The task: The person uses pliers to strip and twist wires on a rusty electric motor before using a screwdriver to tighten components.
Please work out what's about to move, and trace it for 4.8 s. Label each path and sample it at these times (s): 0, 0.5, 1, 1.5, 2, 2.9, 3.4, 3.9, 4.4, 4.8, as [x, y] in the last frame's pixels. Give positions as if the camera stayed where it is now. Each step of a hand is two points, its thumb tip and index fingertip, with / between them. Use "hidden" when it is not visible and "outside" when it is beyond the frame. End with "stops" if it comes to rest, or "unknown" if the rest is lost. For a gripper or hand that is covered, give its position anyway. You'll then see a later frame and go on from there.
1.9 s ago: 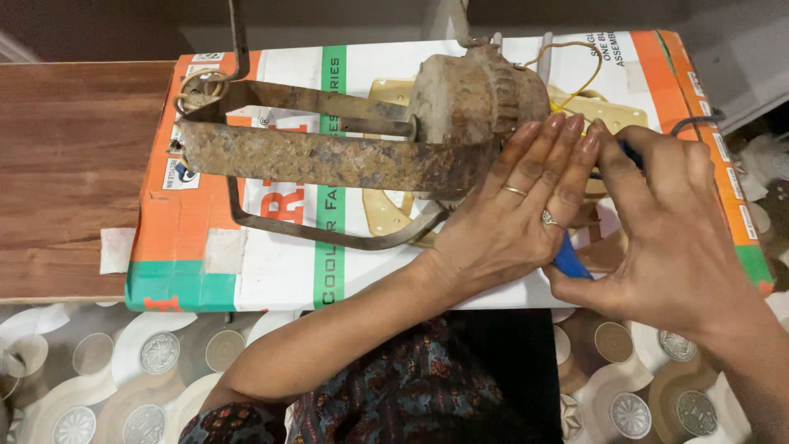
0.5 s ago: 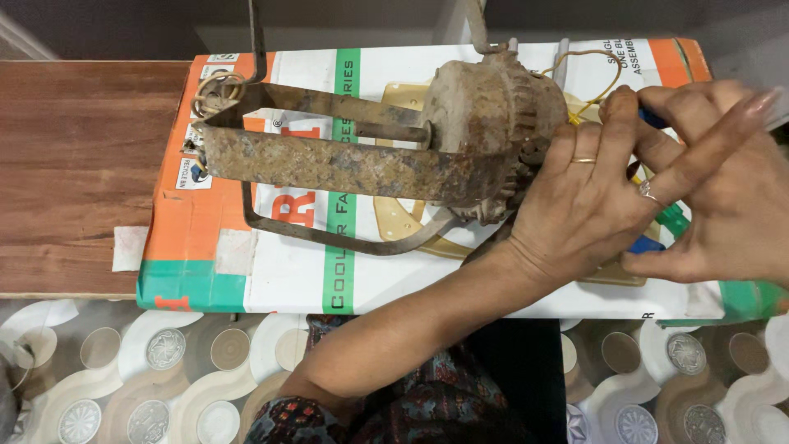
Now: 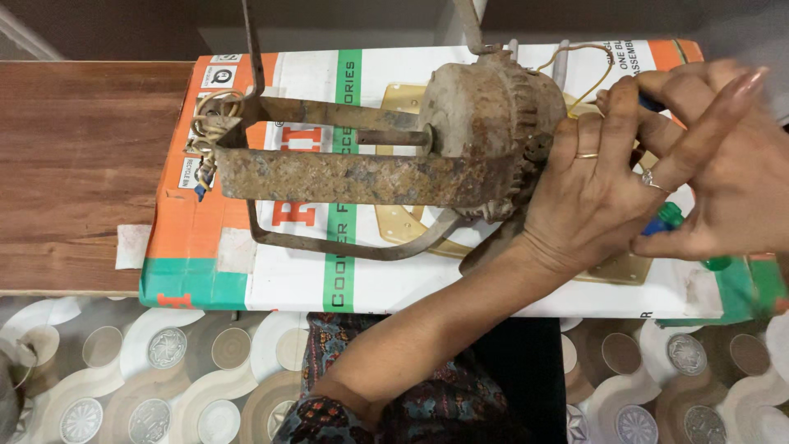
blue-handled pliers: [623, 179] [574, 237] [592, 228] [602, 211] [621, 183] [588, 230] [621, 186] [602, 219] [563, 229] [562, 236]
left hand: [641, 151]/[718, 121] [608, 223]/[688, 201] [613, 212]/[682, 171] [615, 190]/[677, 144] [649, 165]/[682, 107] [622, 219]/[684, 181] [640, 161]/[684, 104] [620, 203]/[698, 172] [621, 219]/[688, 197] [612, 216]/[671, 191]
right hand: [633, 236]/[613, 109] [546, 297]/[597, 177] [577, 286]/[614, 153] [597, 272]/[610, 144] [618, 243]/[609, 113] [568, 287]/[609, 168] [620, 240]/[610, 121] [574, 284]/[613, 136] [538, 304]/[584, 147] [524, 315]/[579, 151]

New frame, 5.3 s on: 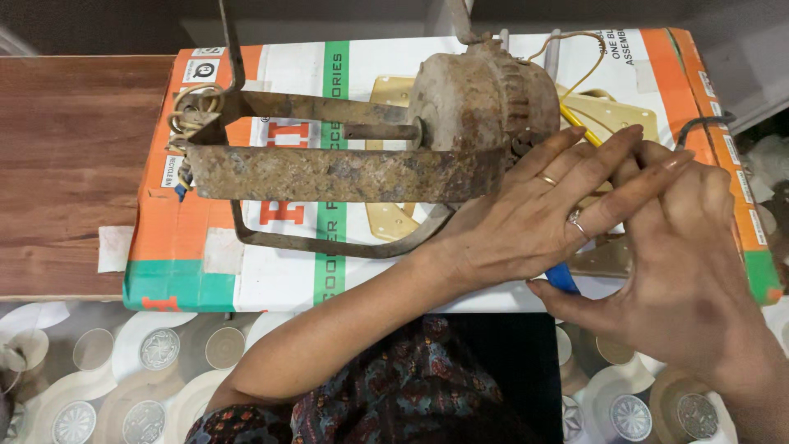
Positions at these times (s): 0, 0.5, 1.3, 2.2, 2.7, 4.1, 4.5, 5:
blue-handled pliers: [568, 228] [574, 226] [601, 189] [554, 233] [580, 219] [562, 232] [589, 212] [599, 200]
left hand: [603, 211]/[666, 165] [604, 206]/[693, 168] [629, 182]/[680, 124] [599, 224]/[686, 209] [596, 195]/[695, 184] [592, 231]/[682, 203] [612, 187]/[697, 159] [624, 177]/[695, 140]
right hand: [552, 286]/[601, 166] [559, 284]/[591, 154] [602, 249]/[595, 116] [522, 281]/[584, 171] [564, 277]/[590, 160] [516, 282]/[583, 166] [580, 269]/[604, 148] [586, 260]/[601, 119]

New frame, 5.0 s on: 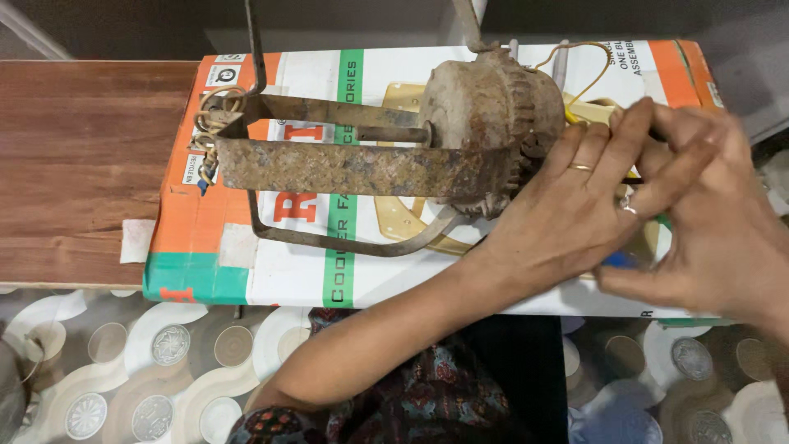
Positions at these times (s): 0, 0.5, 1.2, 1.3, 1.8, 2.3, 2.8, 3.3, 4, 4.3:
blue-handled pliers: [605, 207] [587, 225] [620, 178] [610, 200] [581, 225] [572, 231] [629, 163] [599, 204] [584, 203] [601, 189]
left hand: [629, 185]/[697, 150] [624, 213]/[695, 187] [642, 165]/[693, 93] [634, 189]/[701, 123] [622, 214]/[704, 184] [602, 233]/[679, 204] [658, 154]/[705, 88] [619, 201]/[697, 138] [604, 208]/[682, 148] [619, 184]/[686, 123]
right hand: [593, 265]/[607, 130] [563, 280]/[592, 156] [619, 240]/[599, 109] [603, 265]/[598, 137] [561, 284]/[586, 159] [546, 283]/[583, 167] [638, 234]/[614, 113] [587, 267]/[601, 141] [564, 267]/[579, 163] [596, 253]/[589, 133]

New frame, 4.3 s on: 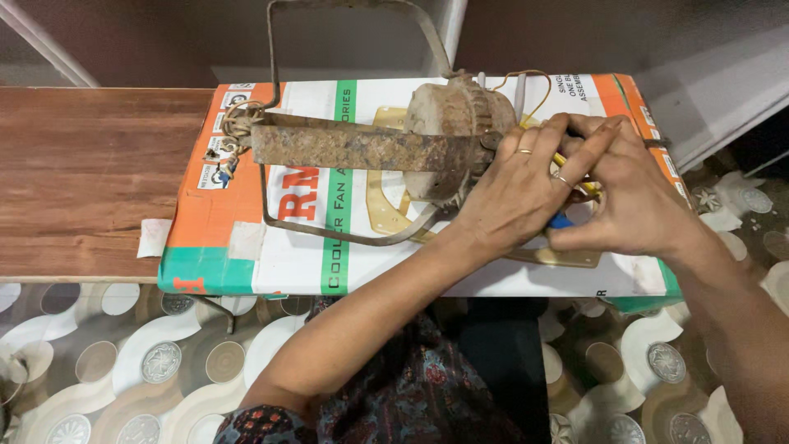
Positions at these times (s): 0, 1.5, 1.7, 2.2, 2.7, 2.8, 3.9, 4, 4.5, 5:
blue-handled pliers: [555, 181] [526, 209] [534, 208] [557, 192] [563, 185] [545, 195] [571, 161] [573, 159] [531, 208] [536, 204]
left hand: [569, 178]/[607, 127] [555, 229]/[605, 185] [564, 223]/[614, 179] [583, 193]/[619, 136] [580, 182]/[616, 130] [573, 214]/[609, 148] [578, 168]/[610, 98] [577, 166]/[609, 96] [562, 245]/[613, 175] [563, 219]/[614, 163]
right hand: [556, 235]/[543, 139] [503, 259]/[539, 191] [520, 258]/[547, 162] [558, 250]/[557, 148] [556, 244]/[562, 140] [530, 252]/[551, 154] [580, 217]/[560, 123] [583, 216]/[564, 115] [506, 265]/[535, 184] [517, 256]/[544, 181]

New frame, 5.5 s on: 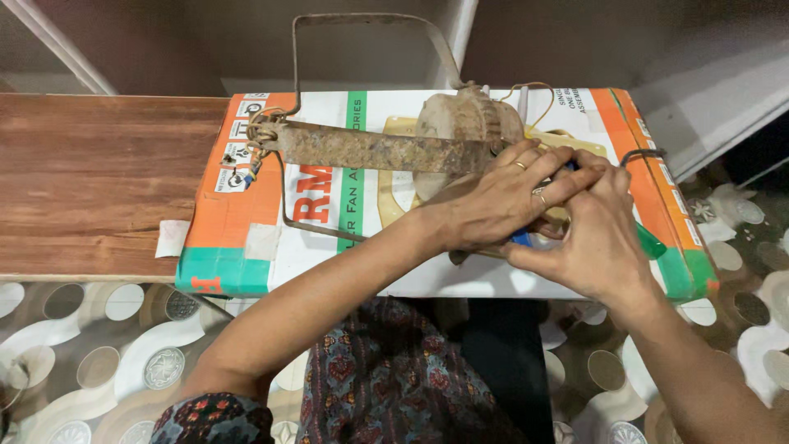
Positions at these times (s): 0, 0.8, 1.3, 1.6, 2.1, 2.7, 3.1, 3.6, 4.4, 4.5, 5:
blue-handled pliers: [531, 201] [554, 176] [535, 189] [529, 195] [547, 179] [542, 189] [531, 197] [556, 170] [527, 198] [529, 197] [560, 159]
left hand: [563, 234]/[599, 170] [568, 182]/[598, 122] [559, 214]/[593, 149] [562, 215]/[595, 157] [563, 182]/[591, 128] [572, 207]/[596, 146] [564, 228]/[592, 158] [567, 172]/[593, 120] [559, 228]/[595, 161] [566, 234]/[597, 160] [570, 162]/[599, 106]
right hand: [511, 251]/[534, 172] [558, 231]/[549, 150] [529, 242]/[537, 173] [510, 242]/[537, 167] [548, 231]/[549, 160] [537, 243]/[555, 157] [522, 245]/[536, 185] [562, 228]/[548, 142] [510, 247]/[536, 176] [514, 244]/[539, 172] [570, 212]/[551, 145]

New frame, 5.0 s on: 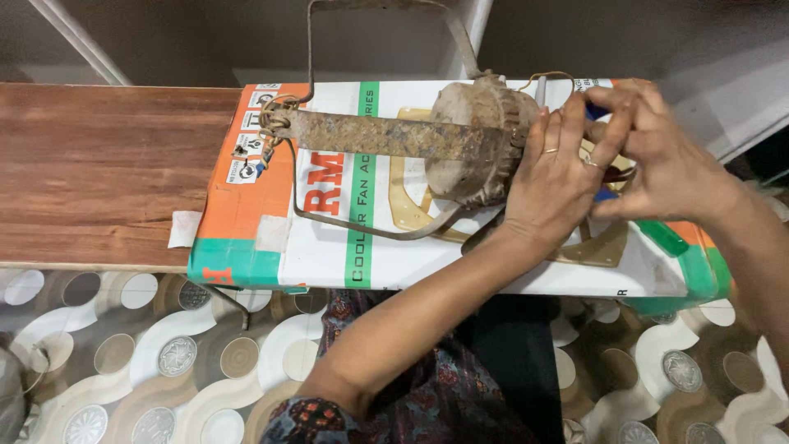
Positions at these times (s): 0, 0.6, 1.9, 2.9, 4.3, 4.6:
blue-handled pliers: [583, 157] [553, 199] [551, 195] [567, 179] [553, 194] [553, 195]
left hand: [593, 161]/[629, 102] [586, 227]/[623, 161] [567, 232]/[615, 157] [594, 209]/[622, 133] [581, 221]/[623, 154] [577, 223]/[615, 156]
right hand: [591, 213]/[573, 143] [538, 250]/[562, 180] [531, 247]/[557, 177] [563, 238]/[569, 148] [536, 244]/[561, 171] [538, 244]/[567, 175]

